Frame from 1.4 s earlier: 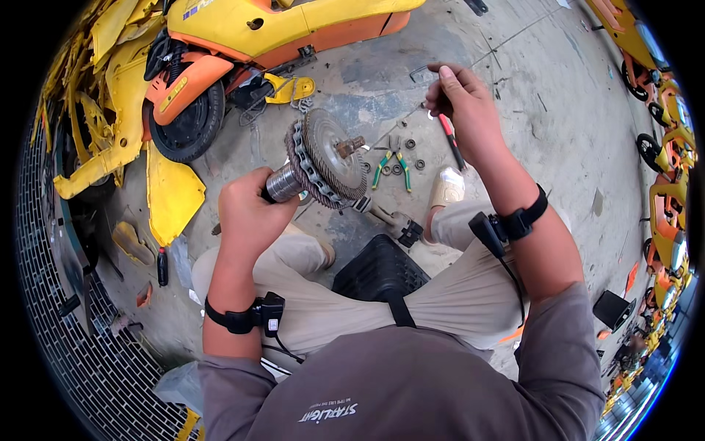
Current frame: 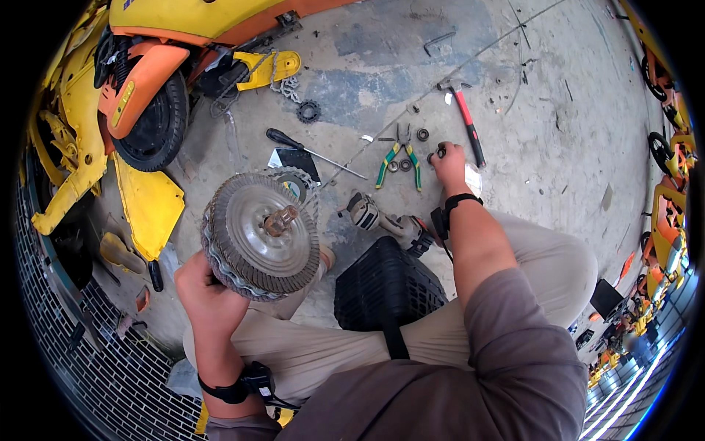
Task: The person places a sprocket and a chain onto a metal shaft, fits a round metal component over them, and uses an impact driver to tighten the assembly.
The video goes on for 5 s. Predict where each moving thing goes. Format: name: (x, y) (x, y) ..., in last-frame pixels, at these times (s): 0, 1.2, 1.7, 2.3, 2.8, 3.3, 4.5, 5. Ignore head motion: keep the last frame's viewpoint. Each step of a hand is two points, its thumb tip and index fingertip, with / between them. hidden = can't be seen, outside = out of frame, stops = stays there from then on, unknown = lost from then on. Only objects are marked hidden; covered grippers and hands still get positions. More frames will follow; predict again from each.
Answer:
metal shaft with sprocket, chain and round plates: (256, 237) (322, 231) (335, 241) (336, 232) (332, 237) (334, 228) (319, 219) (319, 218)
thick steel bearing: (437, 153) (428, 189) (400, 235) (402, 224) (465, 201) (451, 218) hidden hidden
left hand: (253, 259)/(235, 253) (289, 267)/(276, 258) (301, 274)/(287, 265) (307, 267)/(294, 253) (308, 271)/(296, 255) (307, 267)/(294, 250) (287, 263)/(273, 246) (286, 261)/(272, 247)
right hand: (434, 155)/(440, 145) (440, 257)/(420, 173) (403, 314)/(389, 257) (417, 307)/(407, 252) (470, 284)/(468, 207) (410, 303)/(417, 235) (414, 199)/(426, 184) (438, 167)/(426, 157)

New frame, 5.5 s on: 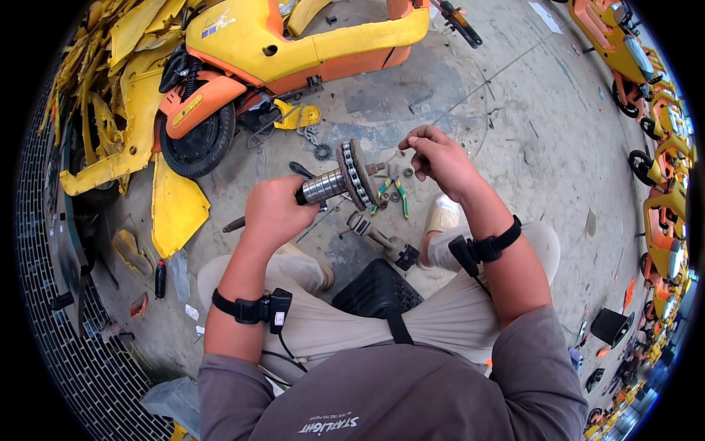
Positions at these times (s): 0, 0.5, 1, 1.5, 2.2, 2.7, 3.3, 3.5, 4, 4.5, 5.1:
metal shaft with sprocket, chain and round plates: (339, 181) (339, 181) (340, 182) (341, 181) (320, 193) (304, 209) (317, 193) (320, 194) (325, 198) stops
thick steel bearing: hidden hidden (400, 150) (395, 155) hidden hidden (389, 146) (392, 172) (386, 181) (390, 181) hidden
thin metal ring: (386, 197) (386, 197) (386, 197) (386, 197) (386, 197) (377, 181) (360, 147) (355, 176) (351, 189) (353, 186) (355, 181)
left hand: (310, 206)/(300, 197) (311, 204)/(303, 196) (312, 206)/(303, 198) (311, 205)/(302, 197) (296, 213)/(286, 208) (283, 223)/(270, 219) (290, 216)/(281, 212) (293, 217)/(285, 213) (297, 220)/(289, 213) (301, 215)/(293, 210) (298, 214)/(290, 207)
right hand: (411, 140)/(406, 144) (403, 144)/(398, 147) (401, 154)/(393, 140) (396, 165)/(388, 144) (401, 190)/(400, 187) (390, 208)/(390, 202) (370, 162)/(364, 148) (368, 194)/(361, 168) (359, 201)/(352, 174) (362, 200)/(356, 170) (394, 155)/(387, 148)

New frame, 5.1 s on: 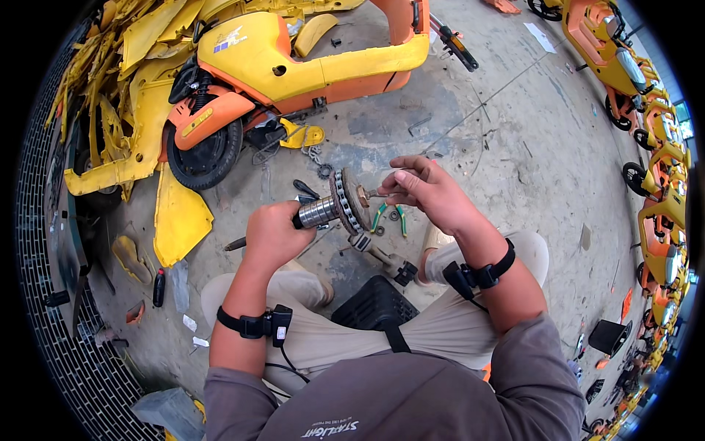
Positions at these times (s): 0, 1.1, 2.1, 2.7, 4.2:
metal shaft with sprocket, chain and round plates: (333, 207) (335, 209) (337, 212) (337, 214) (351, 212)
left hand: (306, 227)/(299, 220) (308, 227)/(299, 222) (309, 229)/(301, 222) (311, 228)/(304, 222) (321, 239)/(318, 230)
right hand: (398, 173)/(391, 167) (369, 212)/(366, 183) (370, 217)/(365, 192) (371, 219)/(366, 194) (374, 202)/(370, 192)

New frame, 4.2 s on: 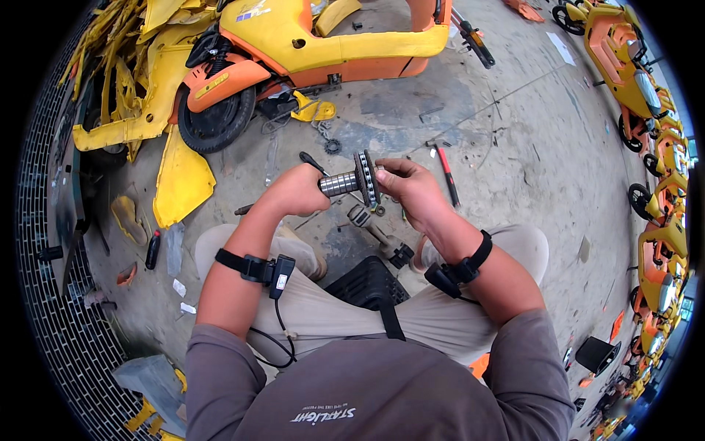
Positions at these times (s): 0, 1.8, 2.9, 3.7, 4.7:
metal shaft with sprocket, chain and round plates: (354, 182) (359, 173) (337, 182) (349, 173) (354, 175)
left hand: (321, 204)/(318, 197) (332, 201)/(328, 195) (349, 191)/(344, 170) (330, 188)/(325, 179) (320, 194)/(316, 189)
right hand: (378, 171)/(375, 163) (390, 159)/(383, 152) (375, 206)/(381, 146) (394, 186)/(390, 153) (390, 173)/(384, 150)

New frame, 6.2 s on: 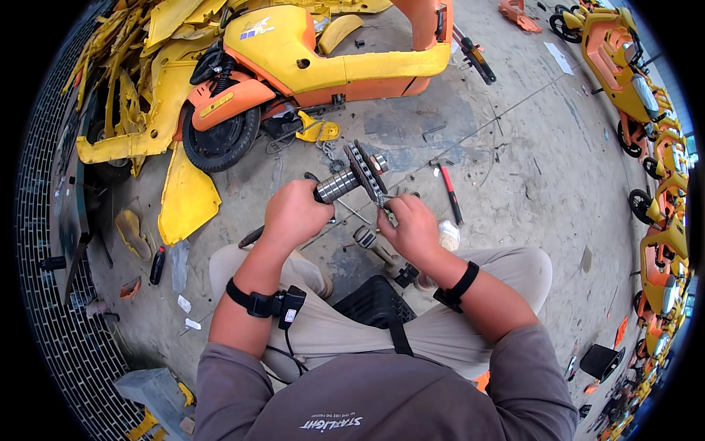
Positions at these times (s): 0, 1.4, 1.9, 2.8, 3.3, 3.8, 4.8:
metal shaft with sprocket, chain and round plates: (349, 180) (350, 180) (345, 178) (345, 175) (345, 176) (347, 178) (366, 248)
thick steel bearing: (380, 162) (378, 166) (372, 162) (371, 161) (372, 163) (374, 164) (398, 254)
left hand: (323, 206)/(318, 203) (325, 210)/(317, 204) (323, 207)/(316, 204) (322, 205)/(315, 203) (323, 206)/(316, 202) (323, 208)/(313, 203) (328, 250)/(325, 244)
right hand: (382, 213)/(391, 213) (389, 211)/(398, 206) (384, 221)/(393, 219) (376, 208)/(381, 198) (374, 203)/(381, 192) (375, 211)/(380, 206) (395, 225)/(381, 216)

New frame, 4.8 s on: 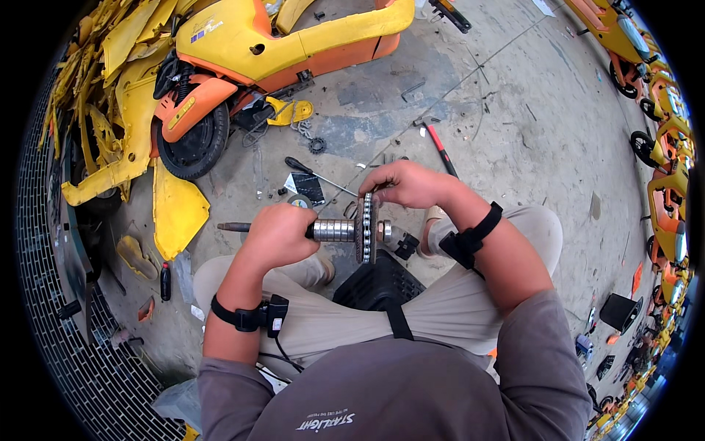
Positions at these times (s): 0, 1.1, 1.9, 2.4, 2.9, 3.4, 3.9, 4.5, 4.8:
metal shaft with sprocket, chain and round plates: (349, 230) (355, 221) (339, 195) (341, 190) (334, 192) (334, 190) (331, 191) (333, 180) (324, 185)
thick steel bearing: (386, 232) (390, 221) (368, 182) (373, 178) (375, 183) (367, 177) (365, 167) hidden hidden
left hand: (310, 240)/(306, 234) (311, 234)/(308, 228) (307, 215)/(300, 211) (317, 208)/(307, 193) (297, 191)/(294, 184) (317, 208)/(307, 191) (328, 212)/(318, 195) (327, 210)/(323, 205) (320, 208)/(309, 202)
right hand: (378, 200)/(361, 192) (379, 178)/(365, 170) (371, 201)/(363, 169) (377, 196)/(366, 167) (381, 197)/(363, 164) (373, 196)/(363, 162) (368, 187)/(363, 157) (348, 157)/(353, 164) (338, 161)/(342, 181)

